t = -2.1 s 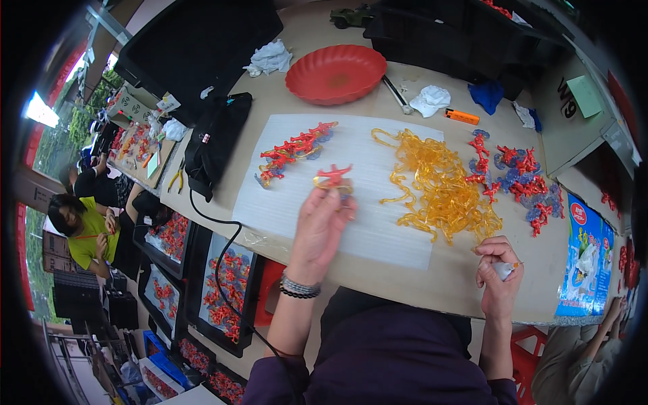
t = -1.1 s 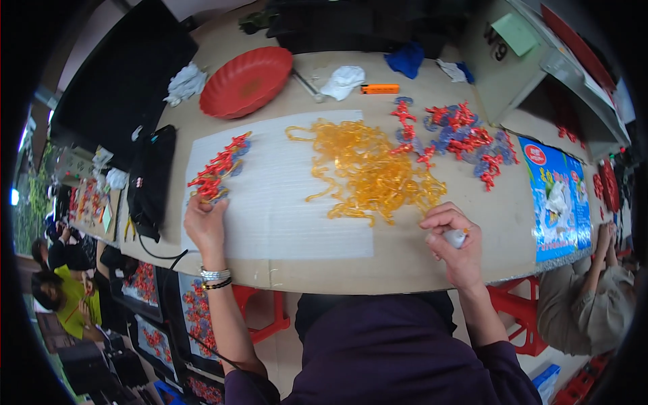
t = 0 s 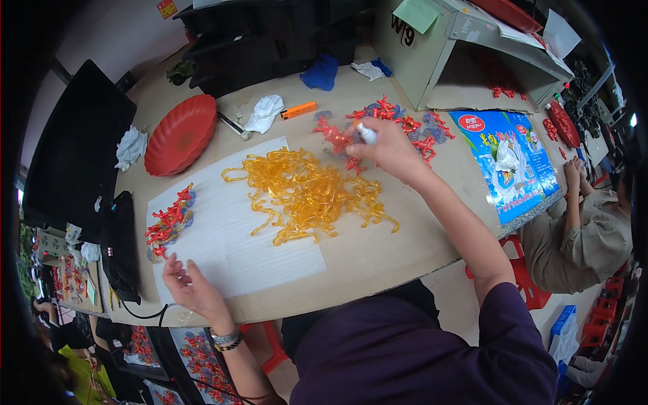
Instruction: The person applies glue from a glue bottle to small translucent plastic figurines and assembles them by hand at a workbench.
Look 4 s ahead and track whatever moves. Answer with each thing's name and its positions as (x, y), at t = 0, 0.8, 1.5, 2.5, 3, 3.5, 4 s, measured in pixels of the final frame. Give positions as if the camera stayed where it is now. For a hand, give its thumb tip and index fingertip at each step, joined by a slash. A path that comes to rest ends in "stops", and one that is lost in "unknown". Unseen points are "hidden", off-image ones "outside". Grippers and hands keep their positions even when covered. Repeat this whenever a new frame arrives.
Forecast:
small white glue bottle: (368, 135) (358, 255) (366, 252) (380, 245) stops
red figurine with translucent blue base: (340, 140) (316, 256) (308, 264) stops
left hand: (189, 262)/(175, 255) (317, 263)/(313, 239) (318, 268)/(306, 248) (311, 266)/(309, 252) stops
right hand: (350, 149)/(351, 139) (328, 272)/(330, 245) (343, 268)/(339, 237) (379, 257)/(388, 237) (375, 261)/(383, 242) (379, 255)/(389, 236) (376, 257)/(384, 241)

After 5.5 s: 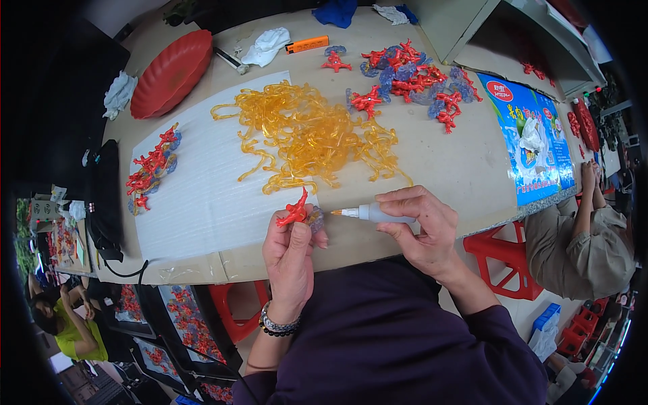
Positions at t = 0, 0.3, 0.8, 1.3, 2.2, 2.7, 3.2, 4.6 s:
red figurine with translucent blue base: (301, 213) (300, 213) (299, 213) (297, 209) (296, 207) (296, 207) (296, 207) (315, 206)
left hand: (298, 224)/(304, 209) (297, 223)/(304, 209) (296, 224)/(303, 208) (291, 218)/(307, 206) (288, 214)/(306, 204) (288, 214)/(307, 204) (287, 215)/(305, 205) (302, 225)/(320, 224)

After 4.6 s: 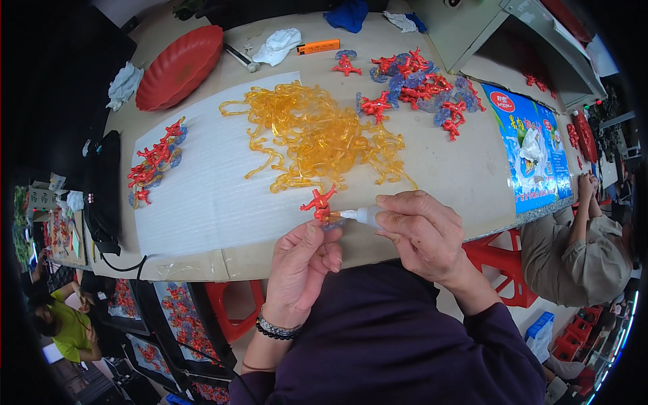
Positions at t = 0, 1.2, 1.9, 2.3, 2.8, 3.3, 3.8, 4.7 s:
small white glue bottle: (376, 216) (375, 215) (486, 143) (429, 172) (454, 177) (442, 177) (436, 177) (395, 204)
red figurine with translucent blue base: (322, 207) (329, 206) (313, 212) (312, 208) (324, 207) (324, 207) (327, 205) (338, 213)
translucent yellow plastic ribbon piece: (406, 178) (406, 178) (406, 178) (408, 182) (424, 170) (407, 175) (399, 183) (348, 216)
left hand: (308, 225)/(327, 224) (323, 222)/(340, 228) (300, 231)/(321, 221) (298, 227)/(320, 218) (312, 226)/(332, 214) (319, 228)/(335, 213) (319, 227)/(335, 214) (334, 238)/(343, 223)
right hand: (385, 225)/(386, 217) (392, 223)/(388, 218) (459, 148)/(472, 131) (412, 182)/(421, 169) (431, 178)/(437, 179) (411, 184)/(414, 178) (406, 188)/(404, 182) (362, 218)/(363, 208)

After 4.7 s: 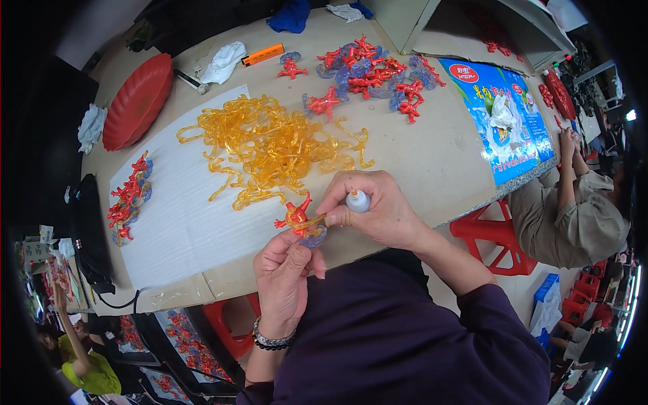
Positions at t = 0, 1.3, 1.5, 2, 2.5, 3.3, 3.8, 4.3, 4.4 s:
small white glue bottle: (357, 201) (361, 229) (360, 231) (359, 230) (367, 207) (348, 210) stops
translucent yellow plastic ribbon piece: (310, 222) (294, 237) (293, 237) (294, 230) (304, 237) (305, 238) (304, 238) stops
left hand: (300, 246)/(309, 229) (292, 244)/(311, 228) (290, 244)/(311, 227) (293, 239)/(308, 219) (304, 244)/(307, 218) (307, 246)/(307, 221) (306, 242)/(296, 226) stops
right hand: (326, 221)/(325, 211) (320, 242)/(312, 219) (319, 239)/(316, 214) (319, 225)/(318, 207) (334, 230)/(331, 214) (332, 225)/(331, 223) (331, 225)/(331, 222) unknown

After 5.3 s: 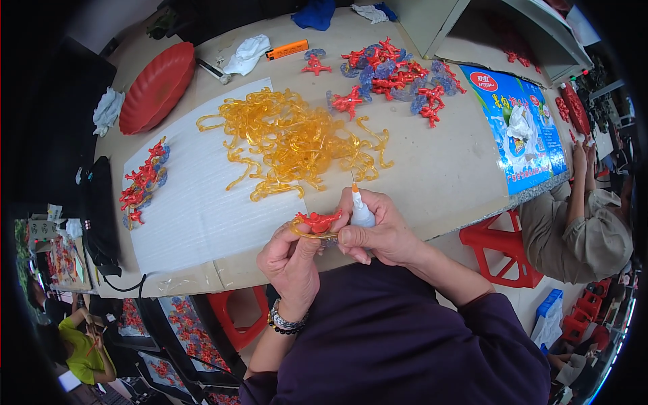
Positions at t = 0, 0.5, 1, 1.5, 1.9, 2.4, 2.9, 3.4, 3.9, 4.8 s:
left hand: (314, 236)/(308, 224) (310, 232)/(306, 222) (299, 233)/(306, 226) (308, 230)/(309, 223) (315, 235)/(313, 217) (310, 232)/(312, 224) (316, 230)/(321, 219) (316, 232)/(310, 217) (318, 234)/(308, 221) (314, 235)/(305, 225)
right hand: (343, 231)/(342, 226) (339, 237)/(336, 227) (326, 242)/(328, 233) (337, 232)/(338, 227) (342, 229)/(341, 225) (333, 236)/(336, 227) (335, 233)/(333, 202) (332, 230)/(340, 216) (335, 227)/(342, 217) (332, 224)/(338, 216)

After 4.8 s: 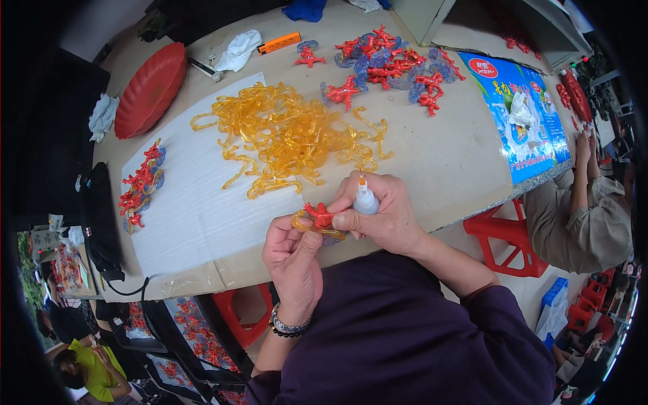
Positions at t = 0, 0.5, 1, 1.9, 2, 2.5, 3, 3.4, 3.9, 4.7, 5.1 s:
small white glue bottle: (366, 199) (369, 207) (367, 214) (366, 207) (367, 209) (370, 205) (370, 213) (375, 218) (378, 213) (383, 214) (365, 219)
left hand: (314, 231)/(303, 221) (314, 232)/(305, 220) (313, 230)/(304, 217) (316, 233)/(311, 217) (316, 233)/(311, 218) (319, 234)/(312, 224) (316, 237)/(308, 226) (316, 232)/(316, 208) (313, 227)/(319, 211) (300, 234)/(304, 212) (304, 236)/(306, 212)
right hand: (330, 219)/(336, 211) (334, 231)/(337, 219) (332, 234)/(334, 222) (333, 236)/(332, 223) (332, 237)/(331, 223) (333, 235)/(337, 221) (332, 239)/(334, 225) (329, 239)/(331, 225) (335, 229)/(341, 221) (390, 222)/(387, 200) (380, 229)/(373, 216)

